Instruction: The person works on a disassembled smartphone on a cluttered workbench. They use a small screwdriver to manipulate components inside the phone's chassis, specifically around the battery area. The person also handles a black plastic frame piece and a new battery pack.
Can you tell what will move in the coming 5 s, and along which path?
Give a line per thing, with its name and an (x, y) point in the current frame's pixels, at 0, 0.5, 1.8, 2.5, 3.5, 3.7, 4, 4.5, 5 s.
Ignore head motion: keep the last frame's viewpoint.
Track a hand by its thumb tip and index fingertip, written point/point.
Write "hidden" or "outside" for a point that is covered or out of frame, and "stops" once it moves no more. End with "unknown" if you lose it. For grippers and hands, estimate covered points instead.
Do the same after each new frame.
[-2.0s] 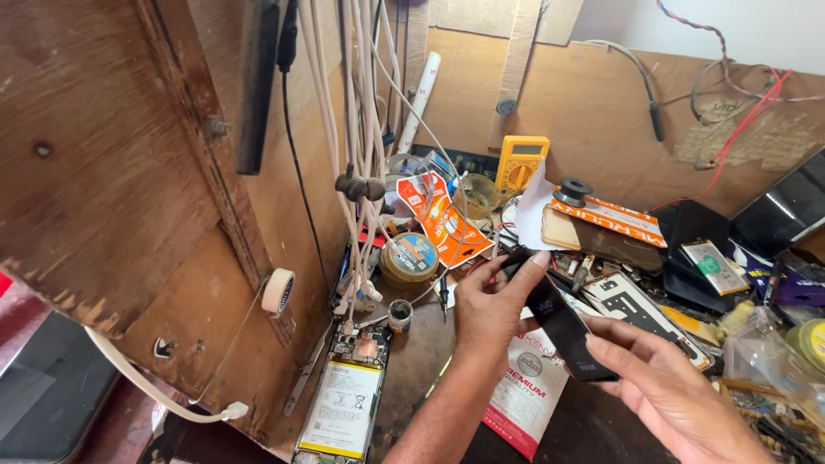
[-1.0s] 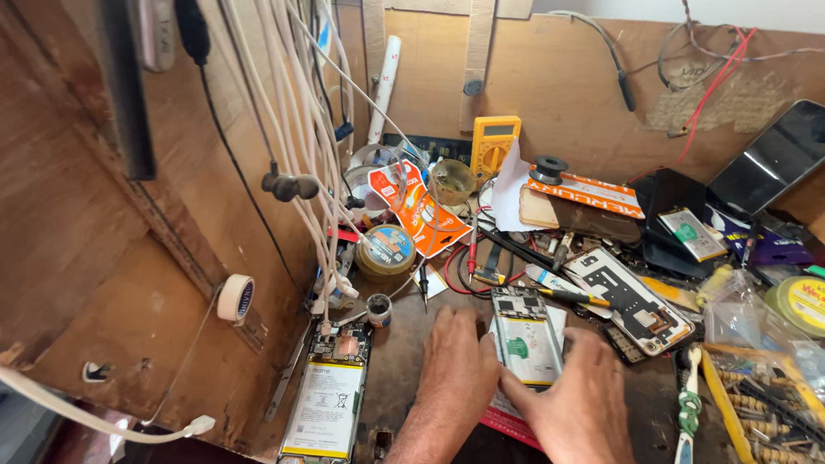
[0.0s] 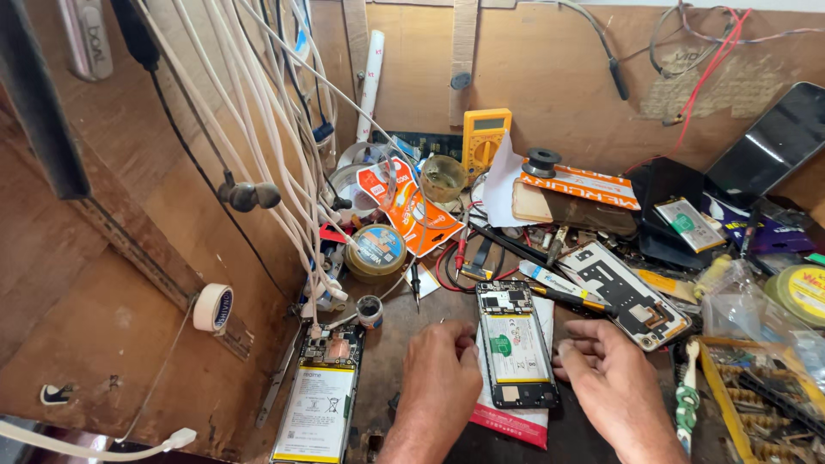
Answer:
opened black smartphone with green-stickered battery: (516, 344) (521, 362) (513, 348) (500, 348) (491, 330) stops
red and white Premium packet: (512, 384) (540, 393) (517, 371) (528, 369) (521, 347) (522, 329) stops
small gold screwdriver with black cap: (400, 393) (400, 393) (400, 393) (400, 393) (400, 393) (378, 395) (355, 398) (435, 312) (582, 310)
left hand: (470, 347)/(470, 330) (490, 370)/(487, 365) (479, 331)/(494, 274) (498, 395)/(505, 300) (508, 372)/(484, 285) (448, 337)/(445, 295) (410, 351)/(412, 314) (422, 330)/(414, 301) (552, 300)/(557, 297)
right hand: (563, 341)/(569, 330) (558, 342)/(564, 333) (500, 406)/(555, 319) (548, 377)/(575, 293) (629, 311)/(628, 288) (631, 313)/(629, 293) (592, 317)/(593, 298) (646, 318)/(642, 296) (593, 352)/(590, 316)

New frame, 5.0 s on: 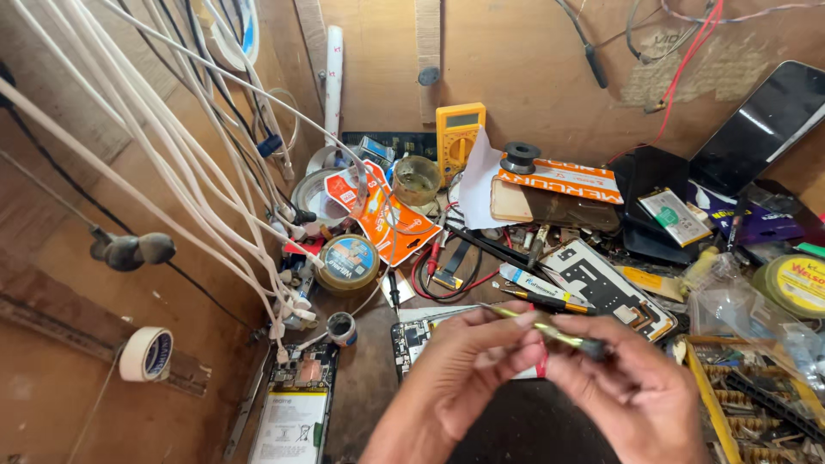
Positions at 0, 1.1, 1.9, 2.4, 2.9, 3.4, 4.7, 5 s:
red and white Premium packet: (470, 338) (470, 338) (470, 338) (470, 338) (470, 338) (470, 338) (490, 354) (488, 344)
small gold screwdriver with black cap: (547, 330) (570, 295) (540, 298) (534, 301) (532, 299) (527, 299) (561, 295) (534, 294)
left hand: (517, 318)/(525, 311) (487, 365)/(453, 286) (483, 367)/(450, 288) (481, 368)/(447, 287) (480, 369)/(446, 289) (480, 371)/(448, 290) (484, 375)/(444, 285) (480, 366)/(436, 284)
right hand: (565, 367)/(562, 328) (554, 303)/(611, 256) (528, 309)/(568, 263) (525, 315)/(549, 268) (525, 310)/(547, 263) (522, 312)/(540, 264) (568, 294)/(599, 252) (543, 293)/(570, 253)

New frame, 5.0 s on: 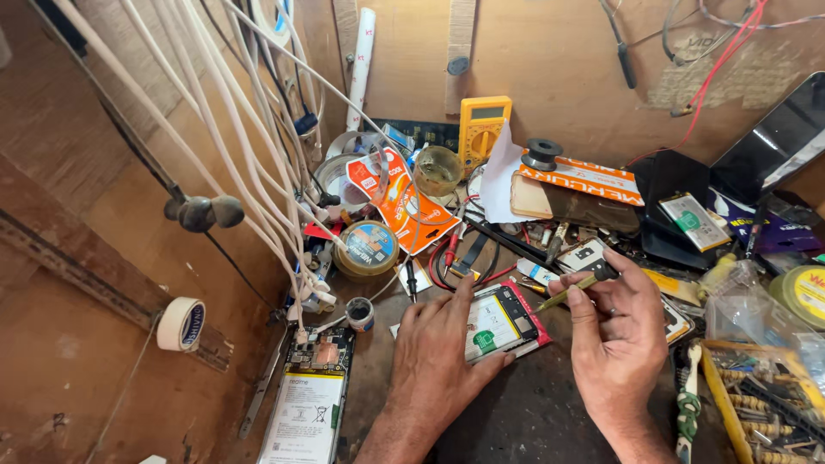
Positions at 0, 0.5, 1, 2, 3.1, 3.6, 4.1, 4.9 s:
opened black smartphone with green-stickered battery: (477, 327) (475, 327) (474, 327) (478, 327) (477, 327) (460, 334) (460, 334) (497, 327)
small gold screwdriver with black cap: (571, 291) (559, 291) (545, 288) (549, 283) (576, 285) (604, 286) (629, 292) (612, 307)
left hand: (506, 361)/(466, 277) (504, 361)/(464, 279) (504, 362)/(463, 280) (505, 364)/(465, 281) (504, 362)/(463, 283) (546, 332)/(553, 272) (554, 318)/(582, 275) (530, 366)/(509, 283)
right hand: (577, 291)/(608, 252) (564, 293)/(593, 256) (541, 295)/(563, 248) (555, 273)/(563, 234) (575, 285)/(609, 237) (607, 286)/(652, 240) (634, 290)/(684, 249) (608, 308)/(643, 267)

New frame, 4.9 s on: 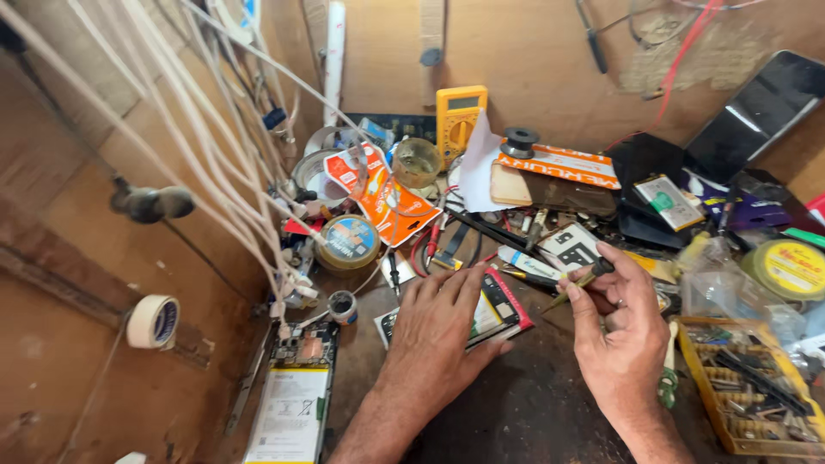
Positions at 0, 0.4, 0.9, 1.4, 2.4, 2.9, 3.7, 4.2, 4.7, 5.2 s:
opened black smartphone with green-stickered battery: (472, 312) (456, 313) stops
small gold screwdriver with black cap: (576, 285) (564, 281) (526, 291) (511, 295) (509, 293) stops
left hand: (501, 347)/(477, 267) (477, 341)/(445, 265) (474, 340)/(438, 266) (472, 340)/(438, 266) (469, 339)/(436, 265) (467, 340)/(433, 266) (466, 338)/(434, 267) (467, 338)/(434, 267) (469, 340)/(435, 270) (471, 341)/(439, 273)
right hand: (573, 287)/(604, 244) (554, 287)/(595, 243) (523, 296)/(556, 250) (506, 296)/(533, 253) (508, 304)/(524, 254) (507, 301)/(527, 253) (506, 288)/(523, 247) (514, 288)/(518, 263) (506, 290)/(519, 246) (507, 288)/(518, 250)

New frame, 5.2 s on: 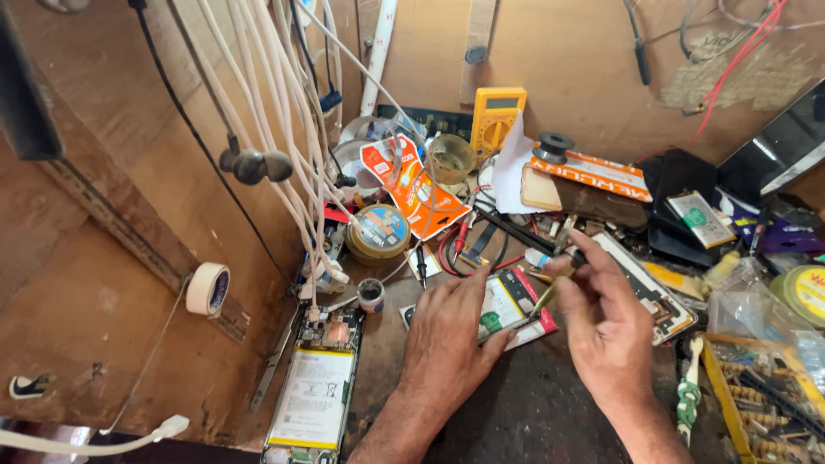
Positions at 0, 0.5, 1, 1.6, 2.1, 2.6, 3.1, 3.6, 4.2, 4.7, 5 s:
opened black smartphone with green-stickered battery: (485, 309) (482, 308) (453, 318) (478, 318) (478, 318) (506, 309) (491, 309) stops
small gold screwdriver with black cap: (550, 289) (560, 285) (608, 281) (649, 287) (677, 297) (626, 290) (589, 288) (575, 287) (574, 284) (564, 289) (564, 284)
left hand: (509, 337)/(483, 267) (509, 336)/(481, 263) (539, 337)/(533, 268) (559, 316)/(592, 262) (559, 329)/(599, 251) (536, 341)/(512, 261) (513, 333)/(488, 263) (509, 332)/(484, 260) stops
right hand: (553, 288)/(568, 251) (564, 286)/(585, 240) (607, 283)/(649, 232) (651, 287)/(700, 244) (681, 295)/(732, 254) (630, 291)/(672, 249) (593, 290)/(626, 248) (576, 286)/(608, 248) (568, 284)/(600, 250) (560, 294)/(587, 249) (561, 288)/(586, 248)

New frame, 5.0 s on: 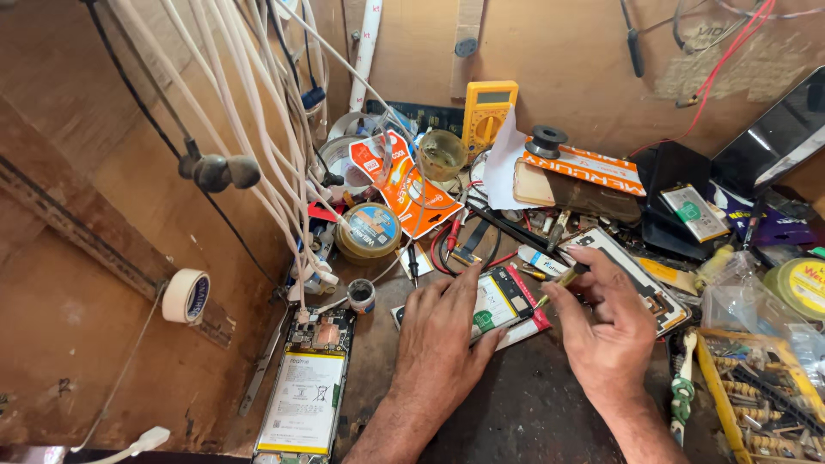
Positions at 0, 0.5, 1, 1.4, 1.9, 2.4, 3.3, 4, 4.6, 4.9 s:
small gold screwdriver with black cap: (556, 286) (561, 281) (558, 284) (562, 278) (561, 283) (579, 280) (583, 282) (579, 285) stops
left hand: (498, 336)/(473, 263) (502, 333)/(475, 263) (501, 335)/(476, 263) (503, 337)/(478, 265) (503, 339)/(478, 267) (502, 339)/(480, 267) (513, 332)/(491, 263) stops
right hand: (553, 290)/(577, 249) (551, 292)/(576, 242) (564, 280)/(576, 241) (558, 284)/(575, 241) (566, 278)/(575, 240) (584, 283)/(614, 232) (578, 286)/(609, 246) stops

